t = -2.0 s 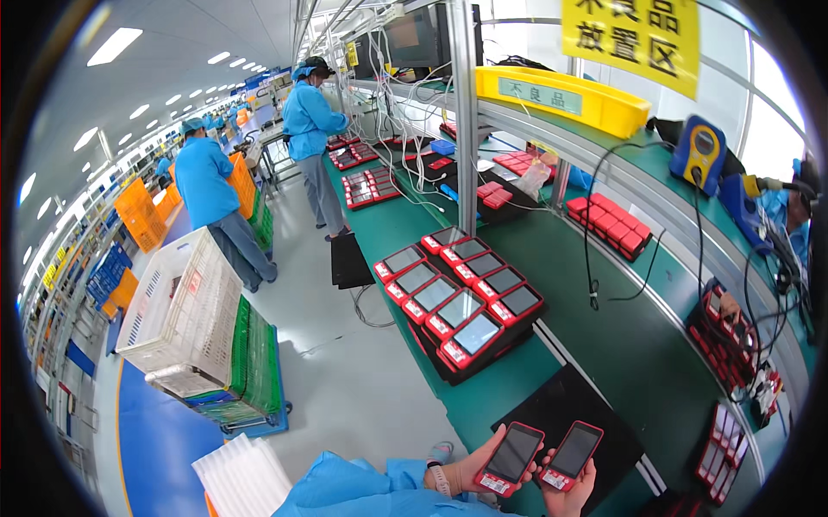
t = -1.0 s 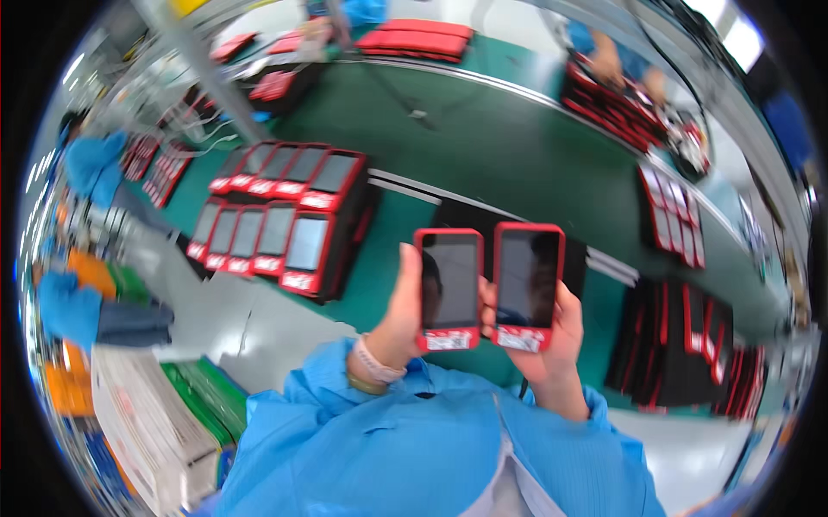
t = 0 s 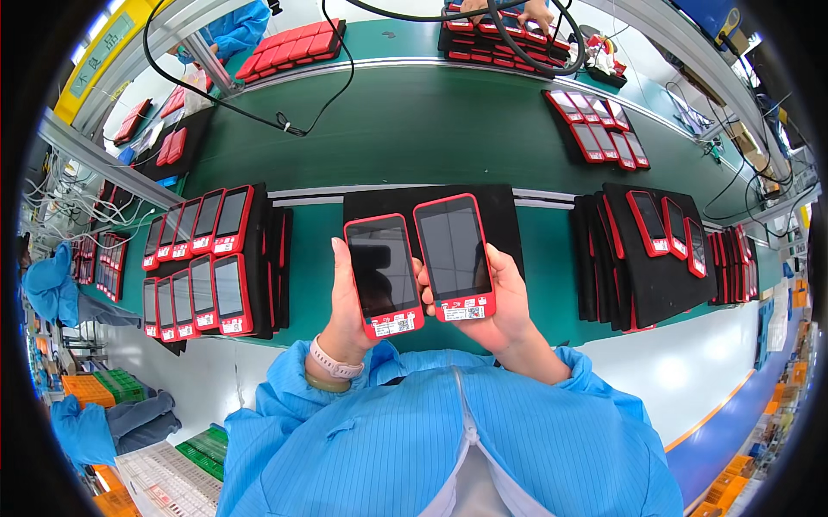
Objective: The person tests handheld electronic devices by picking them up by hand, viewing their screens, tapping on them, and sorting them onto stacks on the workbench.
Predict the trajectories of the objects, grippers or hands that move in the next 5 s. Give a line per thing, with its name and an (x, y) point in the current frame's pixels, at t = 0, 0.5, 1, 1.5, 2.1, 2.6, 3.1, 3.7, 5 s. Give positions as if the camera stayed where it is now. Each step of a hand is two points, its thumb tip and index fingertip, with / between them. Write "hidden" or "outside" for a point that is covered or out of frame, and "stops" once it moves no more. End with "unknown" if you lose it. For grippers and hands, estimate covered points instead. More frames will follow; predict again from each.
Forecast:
red handheld device: (454, 257) (454, 263) (448, 252) (468, 262) (510, 252) (506, 248) stops
red handheld device: (384, 275) (405, 276) (403, 275) (397, 266) (376, 275) (390, 270) stops
stack of black trays with red devices: (211, 268) (211, 268) (211, 268) (211, 268) (211, 268) (211, 268) (209, 274) (215, 269) (170, 280)
left hand: (333, 237)/(414, 261) (374, 247)/(415, 255) (390, 248)/(392, 248) (413, 292)/(376, 254) (360, 272)/(347, 272) (307, 331)/(303, 325) (165, 311)/(181, 302) (190, 281)/(217, 296) (175, 344)/(180, 340)
right hand: (484, 244)/(433, 249) (473, 251)/(443, 259) (454, 264)/(457, 262) (486, 255)/(481, 255) (530, 246)/(532, 250) (520, 240)/(522, 240) (332, 250)/(326, 257) (208, 241)/(211, 249) (222, 282)/(228, 284)

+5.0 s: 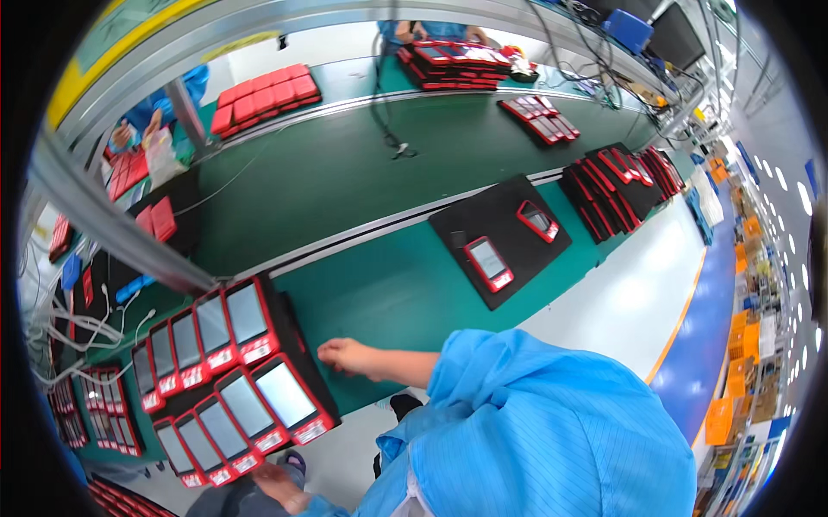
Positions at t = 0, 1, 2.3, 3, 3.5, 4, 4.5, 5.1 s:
red handheld device: (538, 221) (534, 220) (533, 228) (535, 228) (532, 232) (531, 231) (550, 222) (601, 209)
left hand: (244, 469)/(247, 460) (482, 282)/(448, 273) (456, 284)/(435, 279) (458, 283)/(441, 279) (460, 282)/(444, 279) (460, 283)/(443, 280) (455, 284)/(440, 279) (425, 301)/(423, 307)
right hand: (319, 354)/(317, 356) (519, 242)/(522, 225) (529, 238)/(513, 235) (532, 235)/(518, 235) (533, 235)/(519, 235) (534, 236)/(519, 236) (528, 226)/(514, 226) (538, 247)/(539, 233)

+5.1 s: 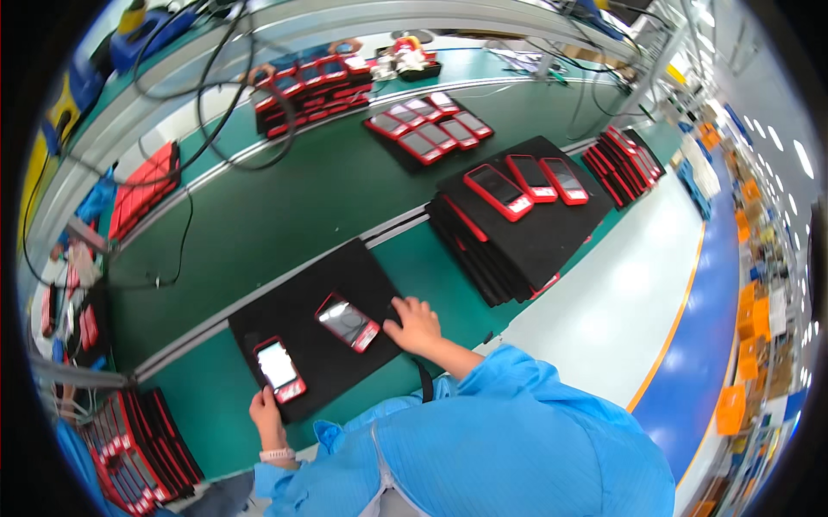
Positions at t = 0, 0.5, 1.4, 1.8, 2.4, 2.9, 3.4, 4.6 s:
red handheld device: (347, 322) (347, 322) (280, 368) (250, 408) (258, 424) (253, 423) (250, 420) (257, 409)
red handheld device: (498, 191) (481, 182) (379, 314) (348, 317) (340, 345) (336, 352) (338, 345) (328, 355)
left hand: (266, 387)/(271, 390) (299, 358)/(275, 345) (313, 347)/(313, 329) (264, 369)/(290, 342) (265, 380)/(307, 357) (264, 386)/(303, 364) (254, 389)/(307, 367) (245, 394)/(300, 375)
right hand: (390, 319)/(398, 296) (487, 202)/(509, 173) (390, 291)/(365, 312) (364, 297)/(328, 318) (350, 317)/(322, 351) (342, 327)/(315, 354) (347, 321)/(317, 357) (341, 328)/(308, 367)

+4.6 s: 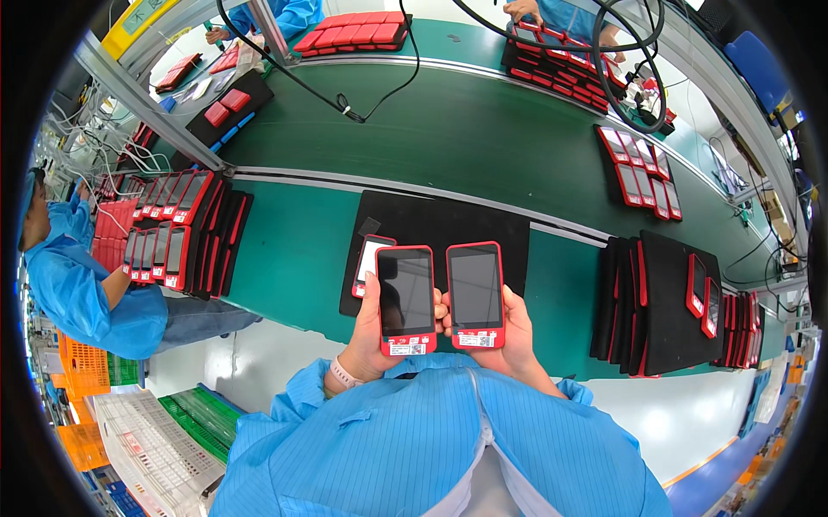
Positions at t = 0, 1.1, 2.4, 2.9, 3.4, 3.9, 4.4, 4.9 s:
red handheld device: (406, 300) hidden (421, 286) (513, 274) (550, 277) stops
red handheld device: (475, 295) (474, 297) (481, 285) (544, 285) (581, 276) (578, 288) stops
red handheld device: hidden hidden (466, 142) (466, 142) (466, 142) (456, 147) (374, 207) (367, 238)
red handheld device: hidden hidden (512, 156) (512, 156) (512, 156) (506, 161) (425, 212) (405, 245)
right hand: (507, 283)/(455, 292) (504, 285)/(453, 286) (506, 278)/(461, 281) (555, 283)/(534, 279) (559, 274)/(579, 260) (484, 176)/(514, 156) (405, 238)/(435, 200) (451, 273)/(476, 238)

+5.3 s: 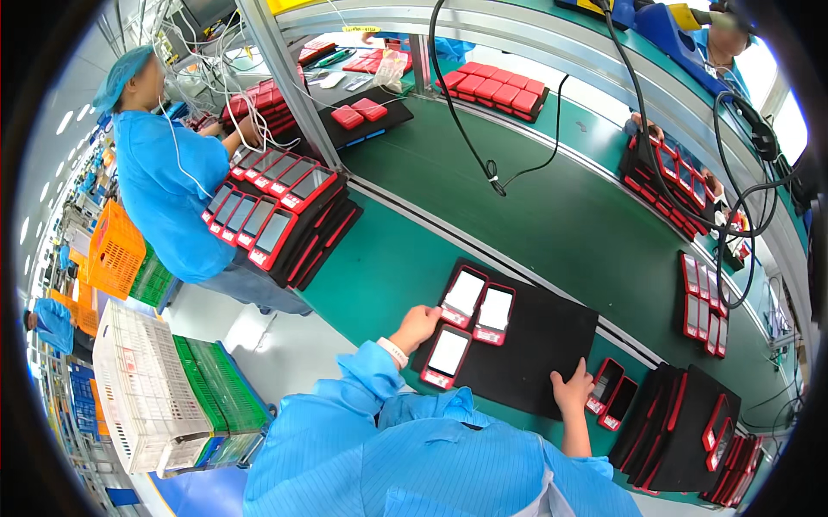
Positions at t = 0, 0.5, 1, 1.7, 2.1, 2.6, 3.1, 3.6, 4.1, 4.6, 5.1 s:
red handheld device: (604, 385) (604, 385) (604, 385) (600, 374) (597, 361) (692, 397) (700, 437) (701, 441) (710, 429) (595, 330) (534, 335)
red handheld device: (446, 357) (359, 291) (365, 295) stops
red handheld device: (620, 402) (620, 402) (620, 402) (620, 402) (619, 387) (615, 449) (696, 464) (679, 466) (681, 466) (578, 397) (529, 385)
red handheld device: (463, 296) (386, 240) (396, 247) stops
red handheld device: (493, 313) (409, 257) (420, 265) stops
black foam tray: (508, 339) (430, 292) (448, 296) stops
black foam tray: (699, 429) (699, 429) (699, 429) (699, 429) (699, 429) (699, 429) (704, 445) (686, 434) (696, 445) (616, 382) (562, 371)
left hand: (436, 305)/(434, 315) (362, 242)/(362, 248) (552, 367)/(560, 338) (590, 384)/(590, 338) (591, 354)/(582, 342) (682, 379)/(669, 357) (689, 428)/(682, 405) (679, 433)/(668, 423) (688, 418)/(686, 417) (563, 314)/(555, 293) (511, 343)/(506, 318)
right hand: (552, 376)/(585, 357) (474, 354)/(494, 328) (614, 412)/(635, 401) (713, 458)/(723, 447) (586, 400)/(615, 389) (595, 469)/(621, 442) (678, 483)/(703, 459) (730, 433)/(732, 435) (744, 445)/(739, 449) (676, 430)/(688, 421) (609, 409)/(628, 408)

